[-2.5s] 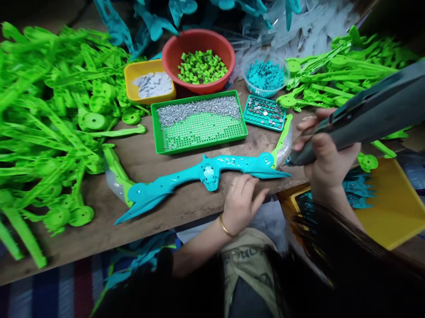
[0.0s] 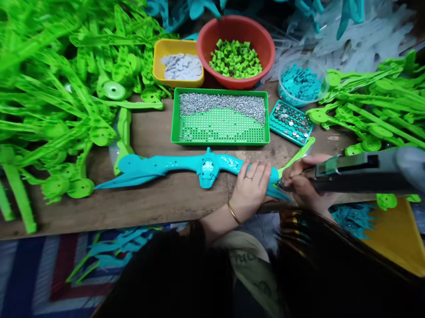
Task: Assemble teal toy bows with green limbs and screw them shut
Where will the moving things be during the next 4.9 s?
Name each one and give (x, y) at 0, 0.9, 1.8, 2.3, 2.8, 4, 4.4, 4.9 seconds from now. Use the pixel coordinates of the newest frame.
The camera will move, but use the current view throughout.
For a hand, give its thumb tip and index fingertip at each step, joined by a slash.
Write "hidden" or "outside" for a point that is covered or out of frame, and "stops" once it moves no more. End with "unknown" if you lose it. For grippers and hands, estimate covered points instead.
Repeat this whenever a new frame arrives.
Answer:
grey electric screwdriver: hidden (308, 81) (395, 152) (372, 120) (303, 78) (383, 104) (424, 74) (291, 86)
left hand: (277, 189)/(271, 167) (280, 198)/(271, 167) (278, 195)/(271, 165) (278, 197)/(277, 168) (275, 199)/(284, 174) (270, 194)/(282, 172) (273, 204)/(281, 181) (270, 207)/(283, 181)

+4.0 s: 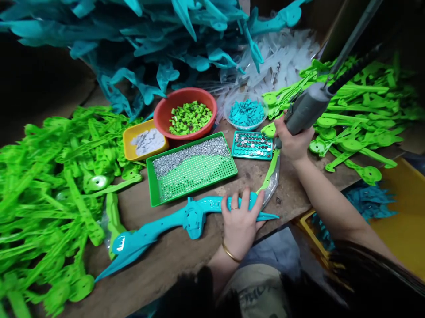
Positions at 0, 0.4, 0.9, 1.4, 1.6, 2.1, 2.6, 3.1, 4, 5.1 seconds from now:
grey electric screwdriver: (304, 112) (296, 100) (223, 133) (237, 123) (237, 129) (257, 124) (267, 134) (277, 139) (320, 122) (204, 137)
teal toy bow with green limbs: (193, 216) (194, 225) (194, 226) (189, 227) (189, 227) (189, 227) (189, 227) (189, 227) (193, 223) (168, 275)
left hand: (264, 217)/(263, 192) (269, 226)/(266, 201) (269, 230)/(267, 201) (264, 219)/(251, 197) (227, 176)/(219, 178) (227, 174)/(226, 169) (232, 175)/(228, 180) (245, 181)/(236, 178) (268, 227)/(262, 203) (295, 249)/(309, 239)
right hand: (277, 120)/(282, 119) (248, 119)/(254, 116) (198, 146)/(206, 143) (204, 140)/(211, 137) (202, 148)/(208, 144) (213, 144)/(216, 140) (220, 159)/(221, 151) (232, 160)/(234, 151) (285, 131)/(287, 126) (329, 258)/(313, 223)

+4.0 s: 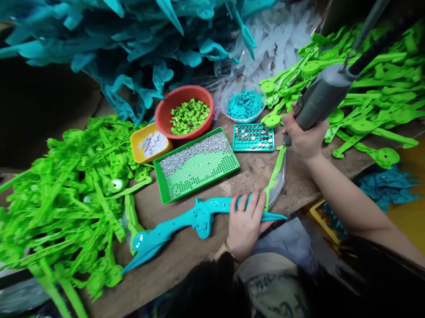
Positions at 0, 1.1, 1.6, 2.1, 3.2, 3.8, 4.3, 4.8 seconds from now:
grey electric screwdriver: (319, 102) (178, 130) stops
teal toy bow with green limbs: (201, 216) (170, 265) (203, 210) (248, 201) (230, 238) (209, 216) (191, 230) (129, 258)
left hand: (274, 217)/(265, 194) (293, 238)/(307, 228) outside (95, 308)/(129, 265) outside/(111, 299) (70, 294)/(43, 286) (264, 215)/(258, 191) (271, 186)/(266, 157)
right hand: (282, 117)/(286, 112) (330, 246)/(312, 211) (323, 168)/(310, 156) (203, 288)/(167, 285) (162, 301)/(137, 289) outside/(286, 280) (312, 168)/(302, 135) (309, 192)/(288, 164)

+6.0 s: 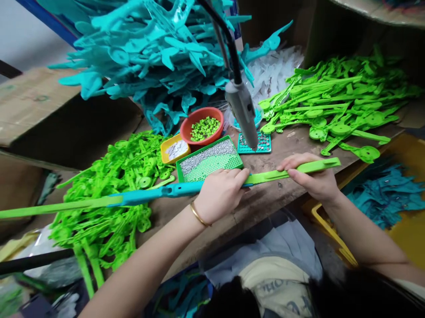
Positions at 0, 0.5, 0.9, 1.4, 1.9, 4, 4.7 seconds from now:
teal toy bow with green limbs: (171, 191) (210, 195) (236, 189) (233, 189) (234, 194) (101, 301) (120, 285)
left hand: (244, 188)/(245, 176) (250, 191)/(238, 171) (206, 208)/(204, 198) (162, 235)/(157, 228) (173, 244)/(169, 238) (110, 302)/(77, 309) (135, 275)/(110, 276)
right hand: (287, 173)/(287, 170) (302, 157)/(307, 147) unknown

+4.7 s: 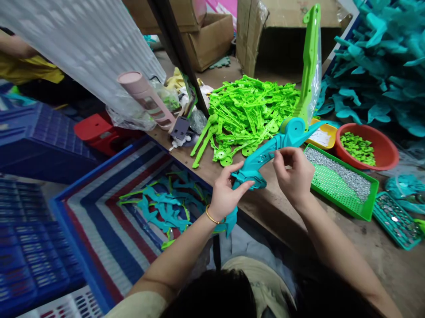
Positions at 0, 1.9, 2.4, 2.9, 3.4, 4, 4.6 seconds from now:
teal bow half shell: hidden hidden hidden hidden outside outside (378, 281)
left hand: (253, 183)/(243, 164) (230, 205)/(225, 203) unknown

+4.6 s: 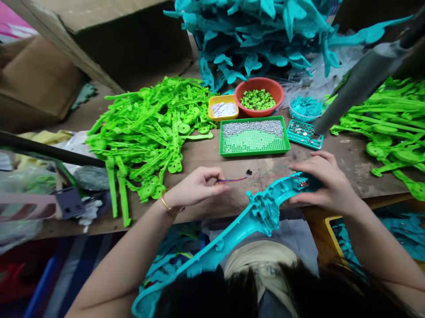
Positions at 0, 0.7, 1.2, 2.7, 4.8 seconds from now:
teal bow half shell: (264, 212) (262, 186) (253, 174) (253, 174) (244, 175)
thin wire harness with LEDs and switch: (232, 179) (222, 163) (221, 157) (250, 141) hidden
left hand: (226, 183)/(218, 185) (202, 164)/(200, 164) (172, 149)/(174, 150) (228, 160)/(233, 157) (244, 174)/(248, 175)
right hand: (291, 201)/(290, 170) (256, 178)/(253, 164) (275, 159)/(270, 158) (283, 149)/(284, 156) (274, 143)/(271, 136)

